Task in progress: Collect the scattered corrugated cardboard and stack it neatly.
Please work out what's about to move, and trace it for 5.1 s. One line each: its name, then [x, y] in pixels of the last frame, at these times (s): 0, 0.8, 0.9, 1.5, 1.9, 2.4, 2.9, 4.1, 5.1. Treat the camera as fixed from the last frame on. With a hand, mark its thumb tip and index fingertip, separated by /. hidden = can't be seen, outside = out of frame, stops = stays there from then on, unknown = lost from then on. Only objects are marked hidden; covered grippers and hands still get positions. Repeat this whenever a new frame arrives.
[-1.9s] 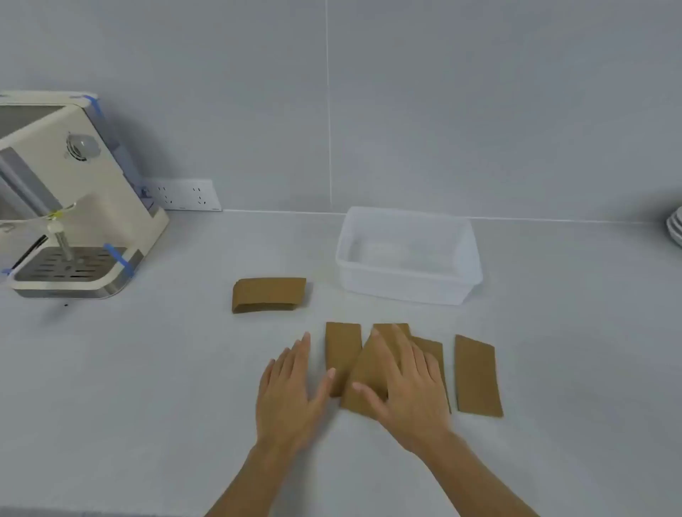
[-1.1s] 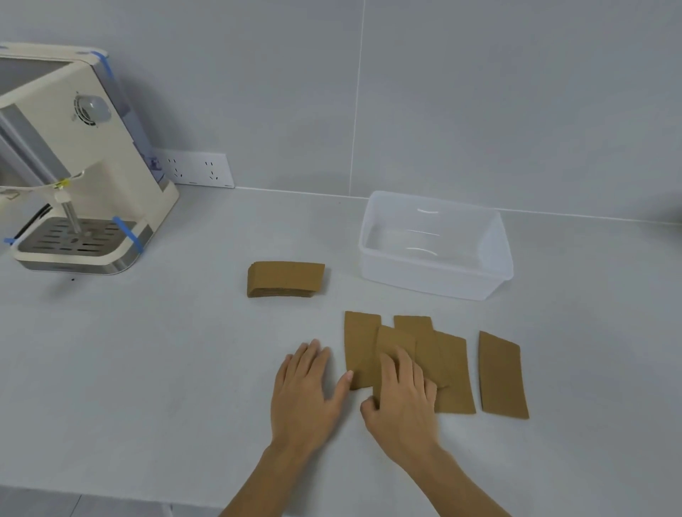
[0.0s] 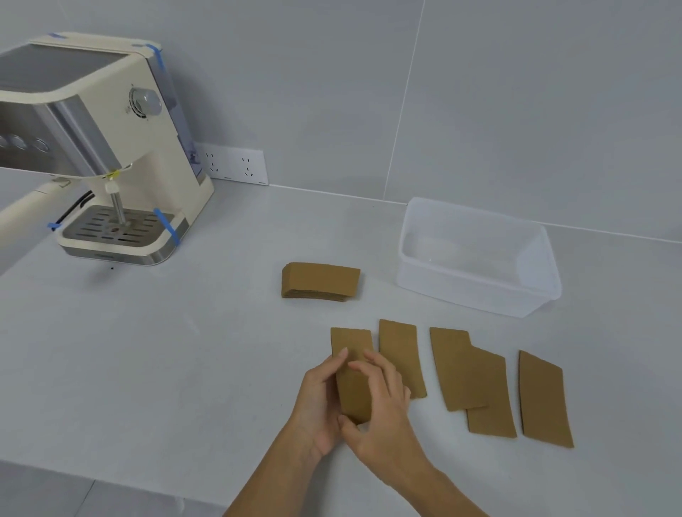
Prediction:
brown corrugated cardboard piece: [353, 374] [328, 372] [327, 375] [336, 369] [339, 364] hidden hidden hidden hidden
brown corrugated cardboard piece: [402, 358] [398, 358] [398, 358] [397, 348] [366, 355] [358, 368] [377, 381] hidden hidden
brown corrugated cardboard piece: [457, 369] [457, 369] [457, 369] [457, 369] [457, 369] [457, 369] [459, 366] [402, 367] [409, 383]
left hand: [354, 349]/[373, 356] [320, 337]/[347, 339] [320, 338]/[351, 344] [331, 333]/[356, 338] [353, 336]/[377, 336] [363, 346]/[383, 345] [349, 334]/[393, 347] [367, 331]/[411, 340] [393, 343]/[411, 343]
right hand: [337, 415]/[340, 361] [380, 376]/[412, 366] [375, 380]/[410, 370] [387, 370]/[409, 347] [362, 386]/[378, 356] [356, 403]/[364, 372] [431, 357]/[451, 343] [404, 391]/[406, 355] [454, 366]/[465, 353]

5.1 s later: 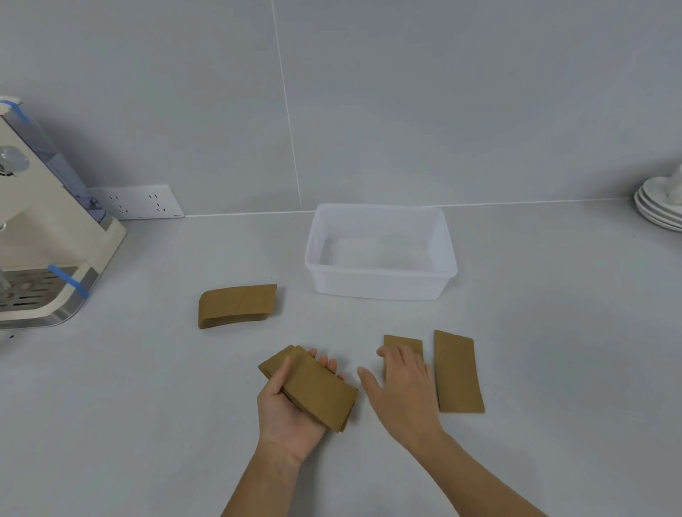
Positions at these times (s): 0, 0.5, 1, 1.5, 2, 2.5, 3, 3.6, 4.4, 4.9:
brown corrugated cardboard piece: [317, 388] [320, 389] [329, 383] hidden hidden hidden hidden hidden hidden hidden
brown corrugated cardboard piece: [405, 371] [403, 373] [363, 355] [337, 369] [342, 378] [366, 394] [382, 393] [387, 389] hidden hidden
brown corrugated cardboard piece: [457, 372] [457, 372] [457, 372] [457, 372] [457, 372] [464, 368] [447, 369] [406, 353] [375, 387] [370, 418]
left hand: [299, 352]/[320, 348] [302, 353]/[324, 347] [317, 341]/[337, 341] [333, 350]/[356, 349] [356, 358]/[372, 353] [359, 351]/[370, 347] [357, 345]/[379, 348] [365, 344]/[401, 346] [379, 360]/[397, 358] [388, 394]/[393, 378]
right hand: [360, 362]/[376, 345] [385, 406]/[402, 383] [354, 359]/[362, 330] [331, 384]/[332, 349] [342, 398]/[338, 366] [407, 359]/[417, 343] [432, 414]/[460, 392] [414, 380]/[415, 345] [389, 414]/[378, 379] [388, 379]/[383, 363]

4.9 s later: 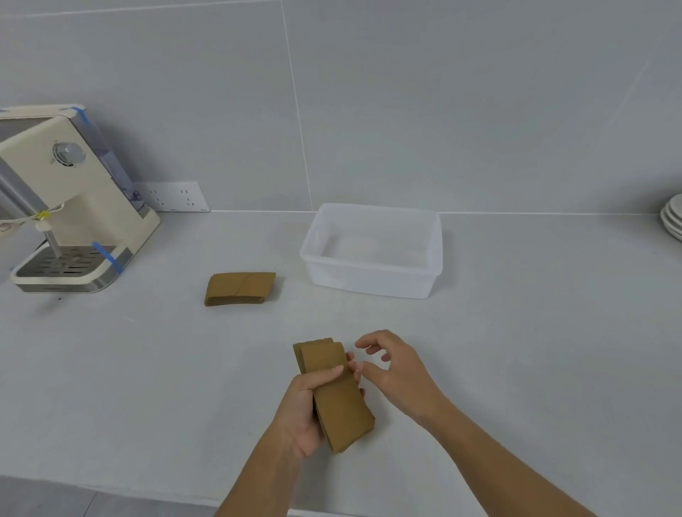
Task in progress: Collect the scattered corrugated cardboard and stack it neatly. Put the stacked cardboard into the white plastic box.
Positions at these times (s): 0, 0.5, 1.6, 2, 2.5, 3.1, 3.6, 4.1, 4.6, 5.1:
brown corrugated cardboard piece: [339, 397] [337, 412] [330, 356] [305, 351] [250, 307] [226, 268] hidden hidden hidden hidden
left hand: [350, 371]/[360, 359] [357, 402]/[370, 392] [311, 364]/[322, 344] [282, 361]/[291, 340] [227, 315]/[235, 300] [205, 270]/[208, 264] [217, 280]/[212, 281] [220, 281]/[210, 278] [218, 284]/[211, 281] [212, 304]/[202, 284]
right hand: [354, 359]/[351, 344] [342, 367]/[339, 333] [351, 341]/[351, 328] [327, 336]/[320, 326] [272, 300]/[277, 283] [249, 269]/[251, 260] [253, 280]/[257, 277] [247, 281]/[260, 282] [240, 285]/[257, 281] [239, 307]/[258, 276]

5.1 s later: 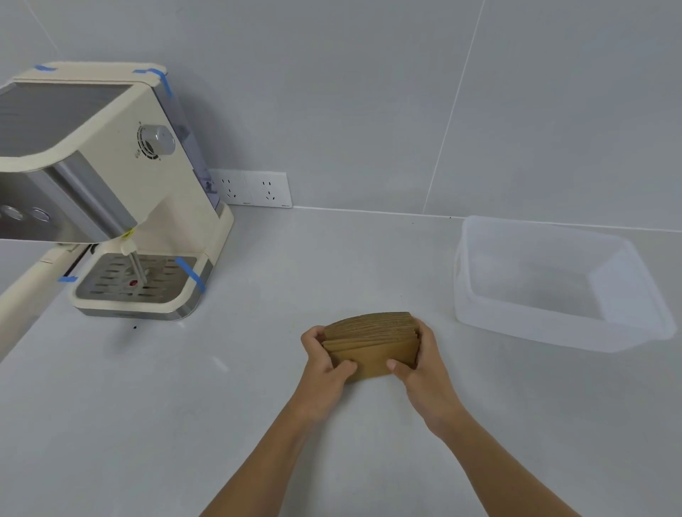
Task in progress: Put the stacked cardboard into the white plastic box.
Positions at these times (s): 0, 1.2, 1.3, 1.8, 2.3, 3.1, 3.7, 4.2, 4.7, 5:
stack of brown corrugated cardboard: [371, 344] [377, 390] [377, 397] [378, 401] [382, 400] [380, 407] [381, 404] [406, 387] [485, 349] [550, 320]
left hand: [352, 356]/[334, 326] [341, 358]/[352, 361] [343, 364]/[354, 372] [344, 361]/[359, 361] [350, 364]/[357, 380] [361, 424]/[355, 384] [358, 420]/[352, 381] [382, 407]/[366, 352] [462, 364]/[436, 309] [526, 322]/[500, 276]
right hand: [388, 360]/[402, 316] [411, 364]/[398, 362] [410, 369]/[398, 374] [410, 369]/[398, 373] [416, 372]/[405, 379] [402, 387]/[399, 383] [412, 429]/[418, 388] [440, 413]/[452, 371] [519, 369]/[542, 343] [585, 336]/[613, 312]

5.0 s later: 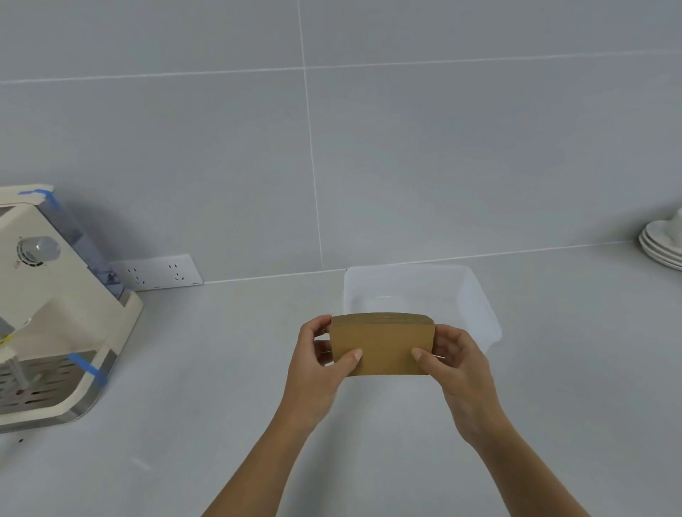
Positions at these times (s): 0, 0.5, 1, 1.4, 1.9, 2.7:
stack of brown corrugated cardboard: [382, 343] [411, 291] [413, 279] [407, 290] [404, 297] [405, 296]
left hand: [364, 349]/[339, 316] [393, 288]/[378, 267] [396, 276]/[395, 273] [391, 288]/[386, 290] [386, 296]/[378, 297] [388, 282]/[371, 286]
right hand: [412, 351]/[425, 328] [438, 294]/[446, 280] [436, 279]/[437, 275] [429, 292]/[435, 299] [430, 298]/[440, 291] [434, 288]/[450, 285]

